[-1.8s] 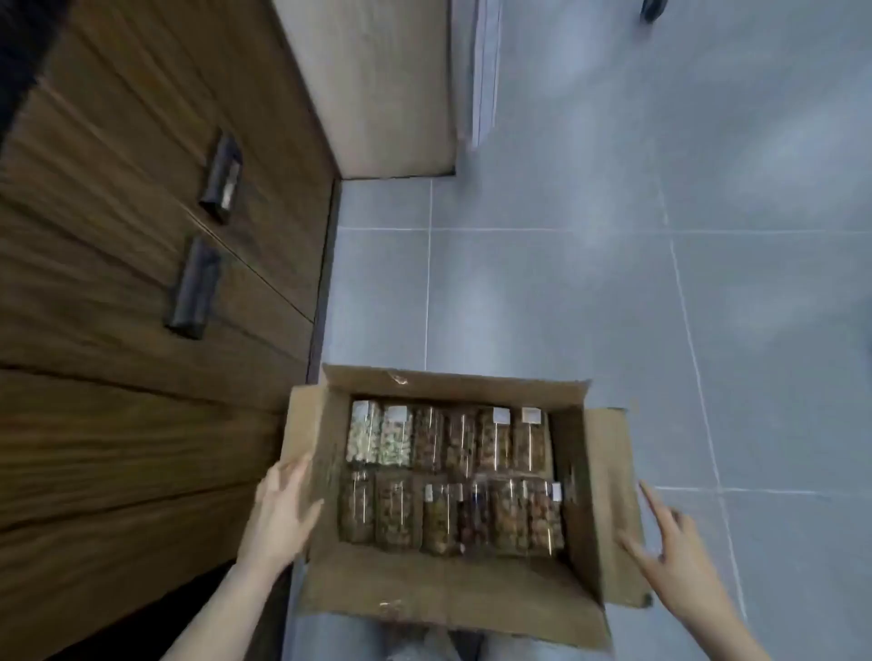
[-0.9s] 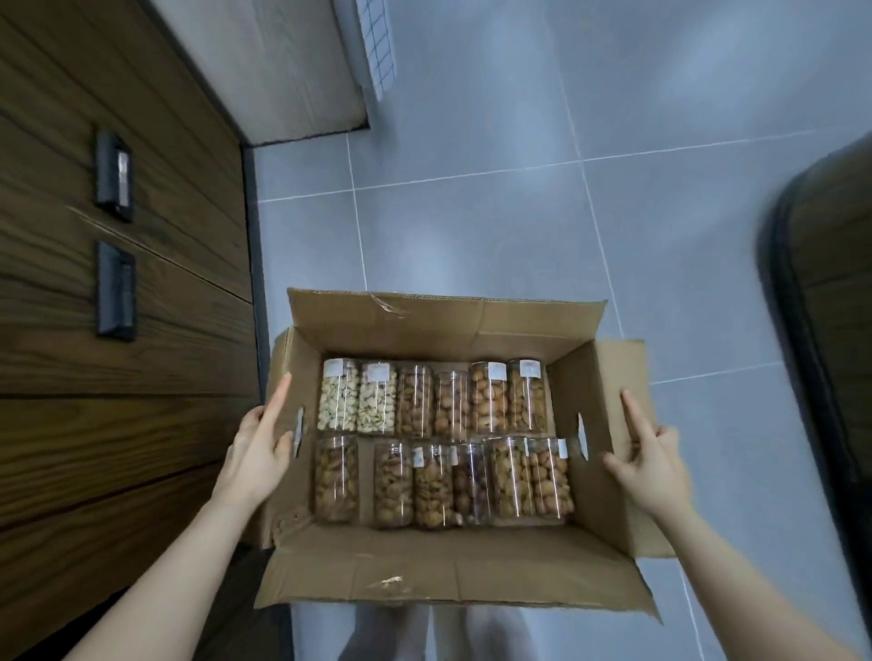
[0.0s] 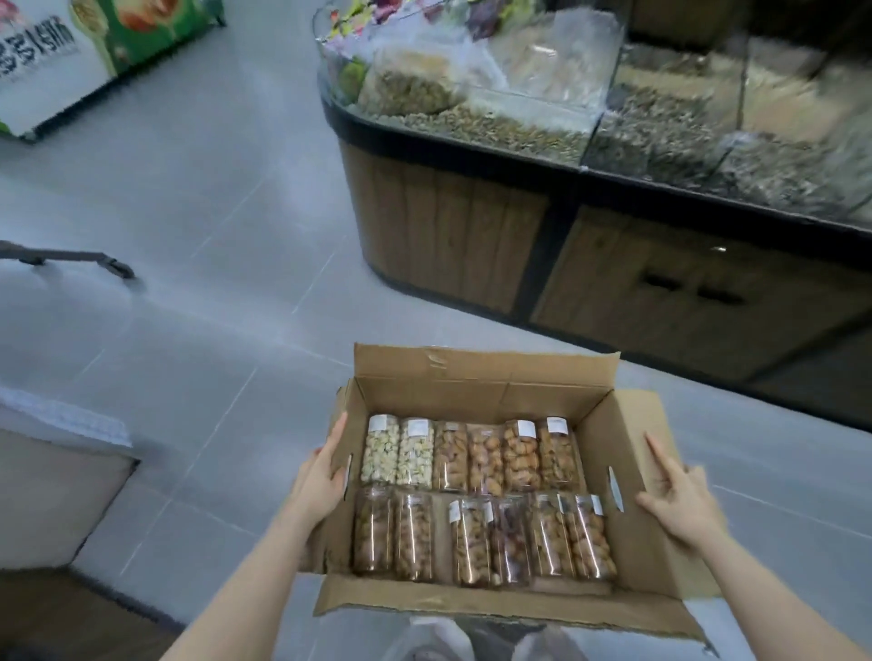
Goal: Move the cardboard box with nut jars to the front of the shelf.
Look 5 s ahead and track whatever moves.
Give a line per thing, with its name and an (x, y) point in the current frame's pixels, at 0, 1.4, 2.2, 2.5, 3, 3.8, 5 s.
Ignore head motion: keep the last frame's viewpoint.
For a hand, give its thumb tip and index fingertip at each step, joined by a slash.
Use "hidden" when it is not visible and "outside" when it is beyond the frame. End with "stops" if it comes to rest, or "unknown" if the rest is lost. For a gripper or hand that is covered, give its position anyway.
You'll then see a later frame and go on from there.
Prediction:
open cardboard box: (490, 497) outside outside outside outside outside outside
clear jar of pistachios: (380, 450) outside outside outside outside outside outside
clear jar of pistachios: (416, 452) outside outside outside outside outside outside
clear jar of almonds: (451, 457) outside outside outside outside outside outside
clear jar of pecans: (485, 459) outside outside outside outside outside outside
labelled clear jar of brown nuts: (557, 452) outside outside outside outside outside outside
left hand: (340, 465)/(343, 409) outside outside outside outside outside outside
right hand: (637, 492)/(646, 430) outside outside outside outside outside outside

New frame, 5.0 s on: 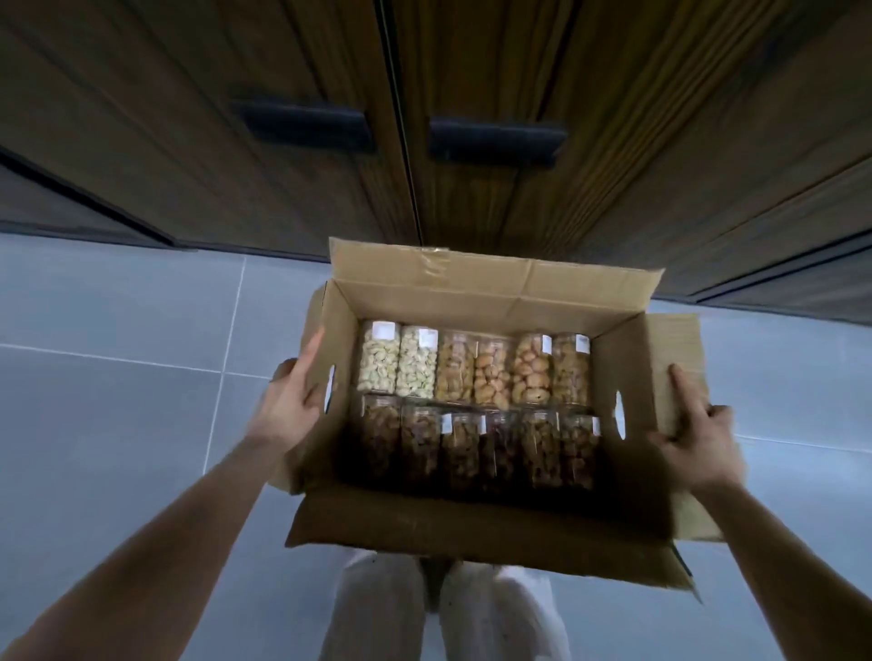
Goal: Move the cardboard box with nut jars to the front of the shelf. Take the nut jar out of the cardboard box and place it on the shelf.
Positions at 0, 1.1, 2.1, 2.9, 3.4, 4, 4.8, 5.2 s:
open cardboard box: (488, 416) (462, 379) (462, 379) (462, 379) (462, 379) (462, 379) hidden hidden
clear jar of pistachios: (379, 357) (345, 320) (340, 314) (361, 325) outside hidden hidden hidden
clear jar of pistachios: (417, 363) (379, 324) (414, 330) (477, 343) hidden hidden hidden hidden
clear jar of almonds: (455, 368) (400, 316) (400, 316) (400, 316) hidden hidden hidden hidden
clear jar of pecans: (492, 372) (460, 333) (460, 333) (460, 333) hidden hidden hidden hidden
labelled clear jar of brown nuts: (572, 371) (544, 337) (544, 337) (544, 337) hidden hidden hidden hidden
left hand: (315, 387)/(317, 321) (317, 361)/(304, 316) (361, 357)/(348, 313) (375, 358)/(327, 307) unknown
right hand: (645, 430)/(671, 360) (527, 391)/(551, 340) (420, 366)/(442, 313) (480, 387)/(505, 318) unknown

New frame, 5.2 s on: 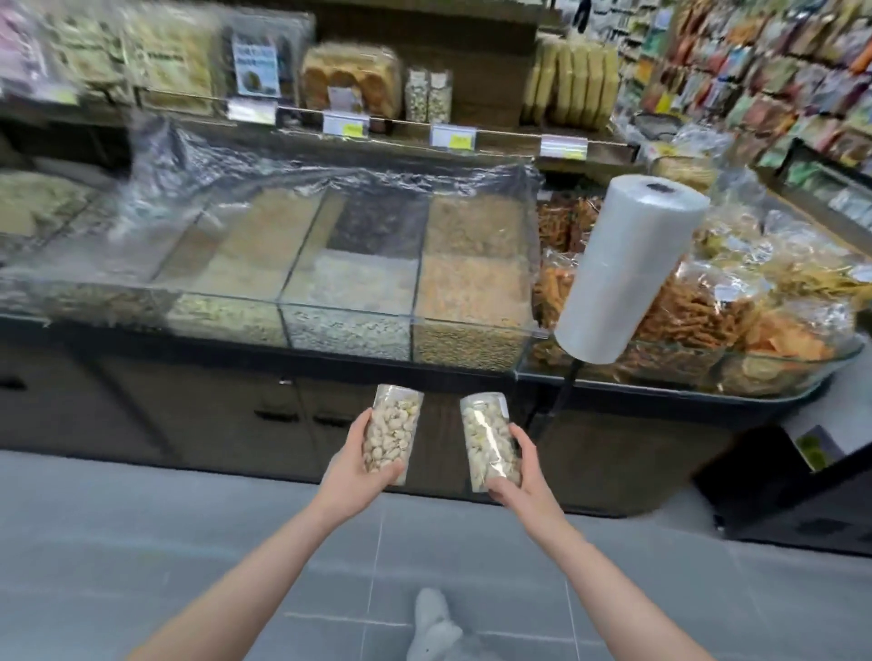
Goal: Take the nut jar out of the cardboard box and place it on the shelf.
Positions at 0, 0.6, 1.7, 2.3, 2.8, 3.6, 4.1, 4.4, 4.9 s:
clear jar of pistachios: (391, 432) (344, 222) (321, 64) (344, 77) (407, 86) (434, 99) (434, 99) hidden hidden
clear jar of pistachios: (489, 440) (408, 220) (413, 74) (407, 95) (407, 95) (407, 95) (407, 95) hidden hidden
left hand: (403, 459)/(373, 406) (357, 239)/(328, 211) (335, 82)/(312, 48) (356, 104)/(335, 59) (389, 72)/(382, 50) (384, 61)/(382, 50) (448, 175)/(458, 176) (486, 292)/(497, 299) (617, 646)/outside
right hand: (484, 480)/(504, 424) (400, 244)/(420, 207) (401, 96)/(423, 74) (403, 81)/(429, 66) (404, 76)/(423, 61) (422, 82)/(449, 51) (469, 204)/(489, 188) (497, 353)/(530, 344) outside

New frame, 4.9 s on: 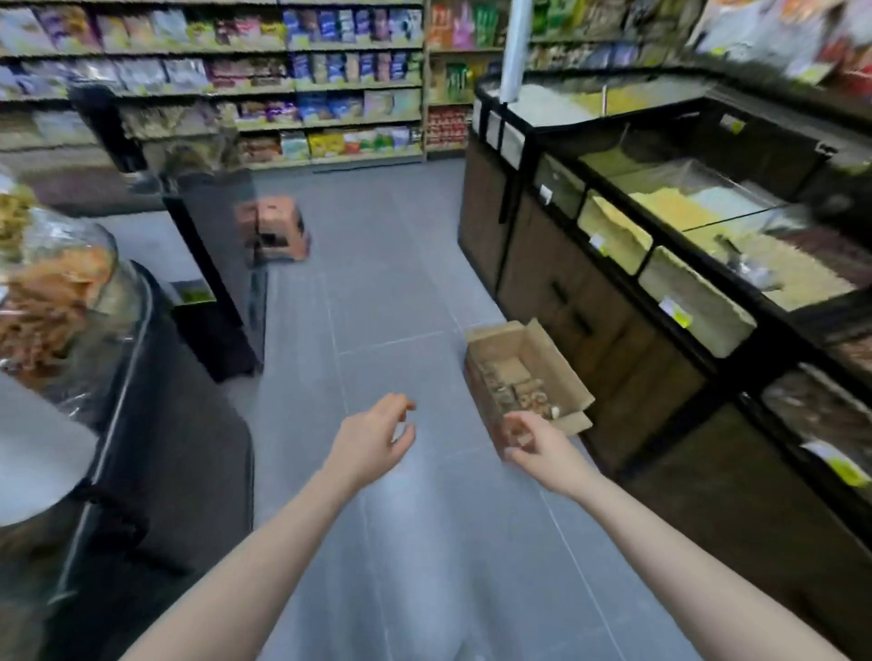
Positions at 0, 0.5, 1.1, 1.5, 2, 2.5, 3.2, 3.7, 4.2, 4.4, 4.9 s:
clear jar of almonds: hidden hidden (525, 381) (525, 381) (525, 381) (528, 383) (525, 382) (523, 410) (532, 372) (535, 343) (509, 296)
clear jar of pecans: hidden hidden (532, 395) (532, 395) (532, 395) (532, 395) (532, 395) (530, 391) (548, 343) (560, 306) (543, 256)
left hand: (414, 423)/(415, 408) (454, 333)/(457, 326) (476, 265)/(480, 266) (521, 259)/(526, 262) (517, 349)/(524, 349) (526, 388)/(537, 373) (521, 381)/(542, 376) (529, 399)/(535, 383) (544, 350)/(563, 334) (555, 314)/(582, 295) (531, 255)/(575, 252)
right hand: (504, 451)/(503, 418) (537, 372)/(539, 357) (533, 319)/(547, 320) (552, 322)/(564, 330) (527, 377)/(541, 378) (518, 403)/(534, 405) (531, 379)/(538, 385) (528, 406)/(537, 414) (537, 365)/(546, 377) (537, 337)/(547, 348) (514, 290)/(522, 303)

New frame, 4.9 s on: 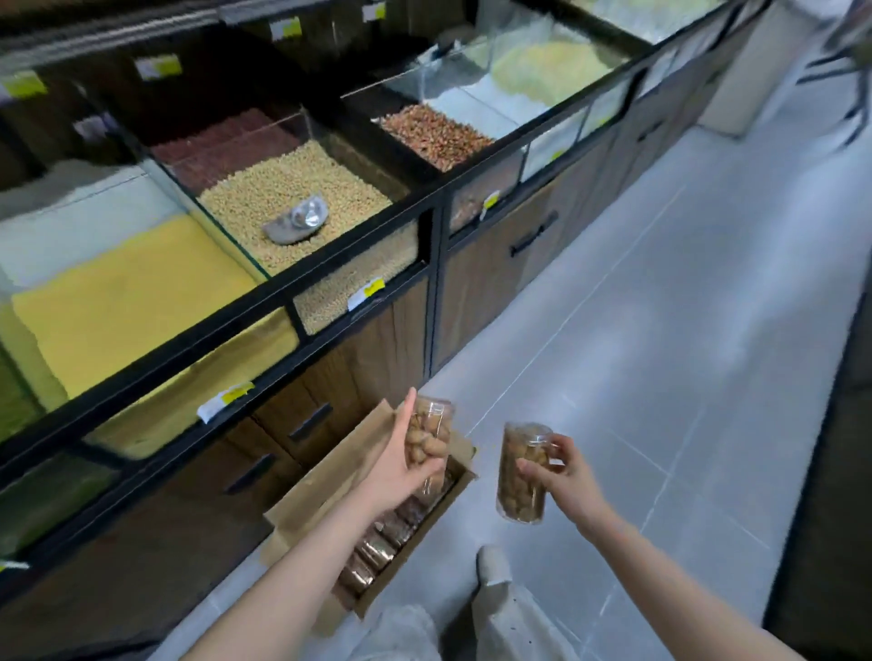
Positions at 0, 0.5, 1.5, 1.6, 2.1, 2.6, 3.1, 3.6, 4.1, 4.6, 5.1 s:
clear jar of almonds: (523, 472) (789, 495) outside outside outside outside hidden hidden hidden hidden hidden
clear jar of pecans: (428, 440) (707, 410) outside outside outside outside hidden hidden hidden hidden hidden
left hand: (448, 459)/(412, 387) (721, 433)/(715, 345) outside outside outside outside unknown
right hand: (519, 465)/(536, 442) (797, 481)/(824, 469) outside outside outside outside unknown

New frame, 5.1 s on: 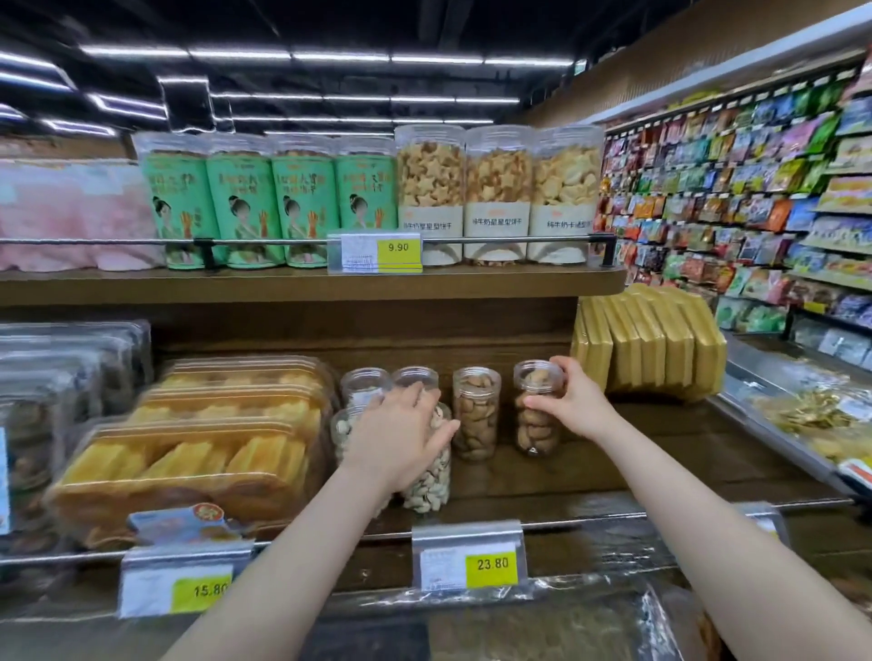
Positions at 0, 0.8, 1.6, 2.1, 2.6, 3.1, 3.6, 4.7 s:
clear jar of pecans: (538, 406) (525, 581) hidden hidden hidden hidden hidden hidden
left hand: (457, 415)/(440, 378) outside unknown
right hand: (523, 400)/(550, 358) outside unknown

